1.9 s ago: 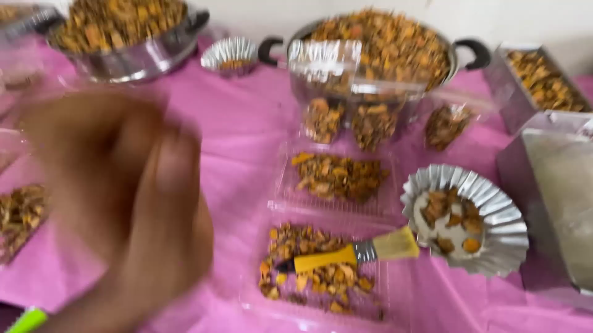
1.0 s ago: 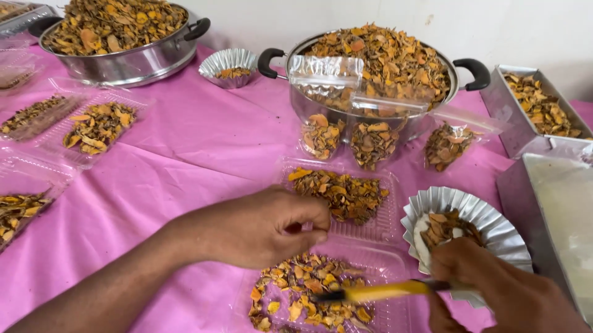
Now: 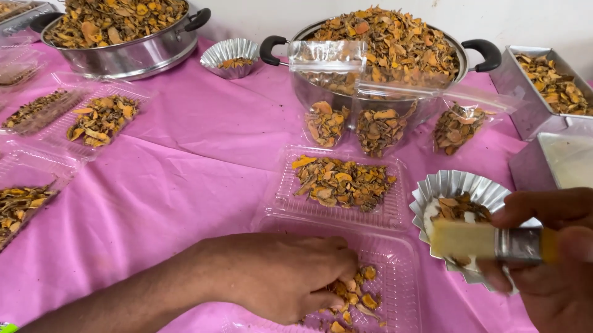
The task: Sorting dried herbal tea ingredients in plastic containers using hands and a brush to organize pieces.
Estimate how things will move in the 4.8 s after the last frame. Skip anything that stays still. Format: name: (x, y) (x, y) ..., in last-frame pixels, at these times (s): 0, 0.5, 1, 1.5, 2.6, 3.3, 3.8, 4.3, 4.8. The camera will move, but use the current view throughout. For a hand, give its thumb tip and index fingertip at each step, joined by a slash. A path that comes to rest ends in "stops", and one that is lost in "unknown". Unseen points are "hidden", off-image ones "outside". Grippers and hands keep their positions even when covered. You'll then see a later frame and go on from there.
yellow-handled brush: (545, 246) (498, 270) (472, 279) (479, 262) (411, 257) (430, 260) (413, 232) (424, 242) (435, 266)
round orange dried slice: hidden hidden (370, 225) (373, 233) (358, 204) (356, 203) (371, 238) (383, 238) (361, 202)
left hand: (339, 306)/(333, 297) (348, 252)/(337, 264) (367, 212)/(358, 236) (372, 221)/(368, 245) (348, 218)/(328, 224) (347, 221)/(335, 226) (363, 240)/(356, 254) (374, 242)/(365, 253) (361, 210)/(333, 232)
right hand: (559, 237)/(497, 217) (484, 261)/(464, 240) (457, 282)/(433, 261) (476, 279)/(462, 240) (406, 285)/(376, 243) (448, 295)/(411, 256) (385, 236)/(387, 217) (396, 244)/(398, 245) (440, 273)/(419, 246)

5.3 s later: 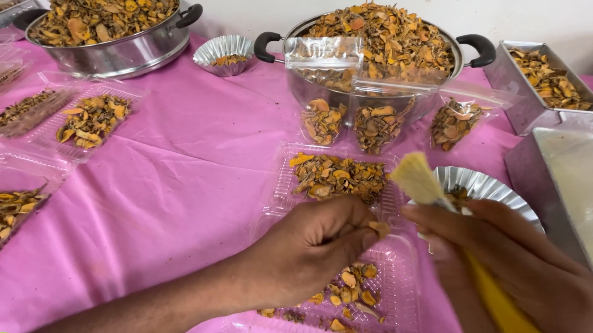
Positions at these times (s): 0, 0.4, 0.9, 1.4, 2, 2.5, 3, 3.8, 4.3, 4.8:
yellow-handled brush: (463, 245) (528, 199) hidden hidden (424, 285) (456, 243) (441, 251) (450, 275) (455, 291) (523, 216)
round orange dried slice: (379, 228) (466, 199) hidden hidden hidden hidden hidden hidden hidden hidden
small orange dried slice: hidden hidden hidden hidden hidden (370, 228) (390, 249) (368, 226) (361, 223) (464, 194)
left hand: (376, 236)/(361, 251) (345, 257)/(332, 261) (288, 281)/(302, 278) (374, 237)/(351, 248) (361, 226)/(346, 242) (367, 234)/(349, 247) (374, 247)/(369, 257) (358, 245)/(350, 246) (352, 247)/(346, 246) (352, 235)/(347, 244)
right hand: (424, 244)/(415, 217) (485, 195)/(473, 187) (532, 217)/(496, 224) unknown

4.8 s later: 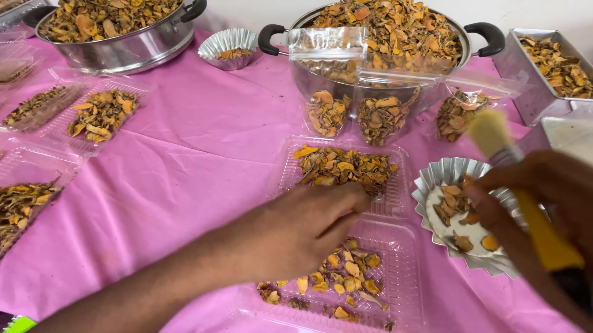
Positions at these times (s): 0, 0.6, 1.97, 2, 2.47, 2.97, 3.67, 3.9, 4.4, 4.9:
yellow-handled brush: (526, 203) (470, 225) (442, 261) (442, 261) (432, 257) (433, 260) (435, 265) (470, 255) (439, 288) (481, 236)
yellow-orange dried slice: hidden hidden (404, 257) (404, 256) (394, 245) (373, 222) (402, 257) (387, 232) (376, 204) (402, 236)
left hand: (356, 224)/(352, 232) (307, 246)/(326, 255) (388, 275)/(386, 262) (386, 269)/(384, 263) (375, 255)/(370, 261) (357, 248)/(352, 245) (387, 255)/(371, 270) (367, 251)/(355, 261) (369, 215)/(358, 237) (384, 245)/(386, 254)
right hand: (466, 192)/(477, 192) (447, 221)/(442, 222) (413, 269)/(406, 263) (413, 268)/(410, 264) (405, 257)/(403, 245) unknown

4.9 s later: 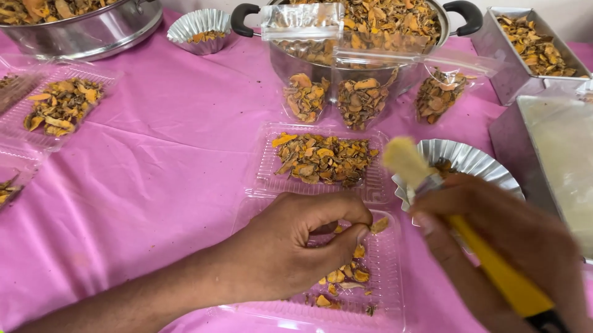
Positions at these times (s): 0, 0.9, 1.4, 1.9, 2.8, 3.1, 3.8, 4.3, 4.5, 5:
yellow-handled brush: (456, 222) (499, 256) (464, 290) (441, 312) (444, 265) (430, 253) (458, 276) (413, 242) (423, 243) (424, 241)
thin orange dried slice: hidden hidden hidden hidden hidden (345, 228) (351, 220) (371, 233) (382, 240) (385, 228)
left hand: (361, 235)/(362, 244) (288, 213)/(279, 222) (258, 243)/(279, 244) (262, 246)/(268, 256) (308, 239)/(291, 254) (336, 235)/(326, 249) (349, 219)/(335, 238) (367, 234)/(367, 239) (365, 222)/(353, 241) (372, 240)/(360, 251)
right hand: (422, 216)/(418, 227) (473, 256)/(506, 266) unknown

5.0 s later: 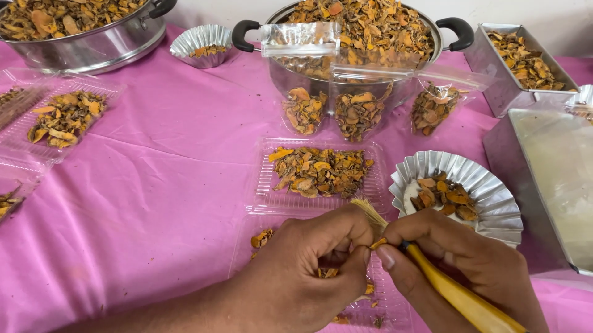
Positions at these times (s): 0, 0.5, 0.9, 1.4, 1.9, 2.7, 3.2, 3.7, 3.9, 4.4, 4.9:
yellow-handled brush: (417, 256) (422, 299) (457, 243) (499, 203) (431, 244) (410, 262) (431, 287) (426, 283) (419, 282) (450, 277) (412, 255)
thin orange dried slice: (378, 243) (351, 218) (357, 227) hidden hidden hidden hidden hidden hidden hidden hidden
narrow brown dried slice: hidden hidden hidden hidden hidden hidden (373, 255) (358, 244) (350, 230) (347, 229) (367, 250)
left hand: (365, 255)/(352, 267) (341, 235)/(325, 239) (350, 247)/(340, 248) (321, 241)/(340, 252) (332, 258)/(325, 272) (311, 263)/(324, 275) (359, 246)/(358, 258) (347, 241)/(351, 250) (341, 227)/(336, 239) (336, 228)/(333, 239) (360, 261)/(351, 269)
right hand: (382, 254)/(381, 260) (449, 276)/(443, 288) (387, 249)/(409, 286) (446, 189)/(459, 204) (398, 236)/(394, 240) (384, 265)/(360, 250) (400, 278)/(389, 265) (407, 272)/(378, 242) (402, 282)/(391, 240) (405, 307)/(377, 279) (376, 265)/(371, 233)

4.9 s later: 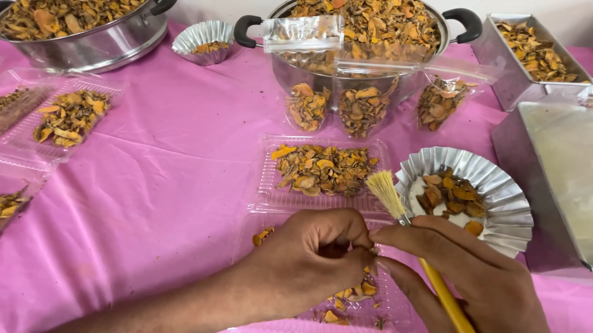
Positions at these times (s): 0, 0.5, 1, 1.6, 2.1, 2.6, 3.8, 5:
yellow-handled brush: (420, 254) (415, 264) (409, 278) (460, 271) (427, 290) (474, 229) (435, 247) (436, 283)
narrow brown dried slice: (374, 249) (375, 252) (372, 255) (358, 221) (357, 216) hidden hidden hidden
left hand: (366, 260)/(358, 269) (369, 254)/(371, 253) (362, 270)/(380, 261) (345, 251)/(339, 244) (346, 237)/(340, 240) (351, 228)/(344, 234) (306, 236)/(303, 248) (355, 212)/(347, 229)
right hand: (383, 264)/(378, 232) (397, 246)/(378, 260) (385, 294)/(364, 262) (434, 286)/(425, 222) (404, 299)/(382, 280) (429, 225)/(428, 228) (411, 246)/(405, 248) (408, 283)/(396, 261)

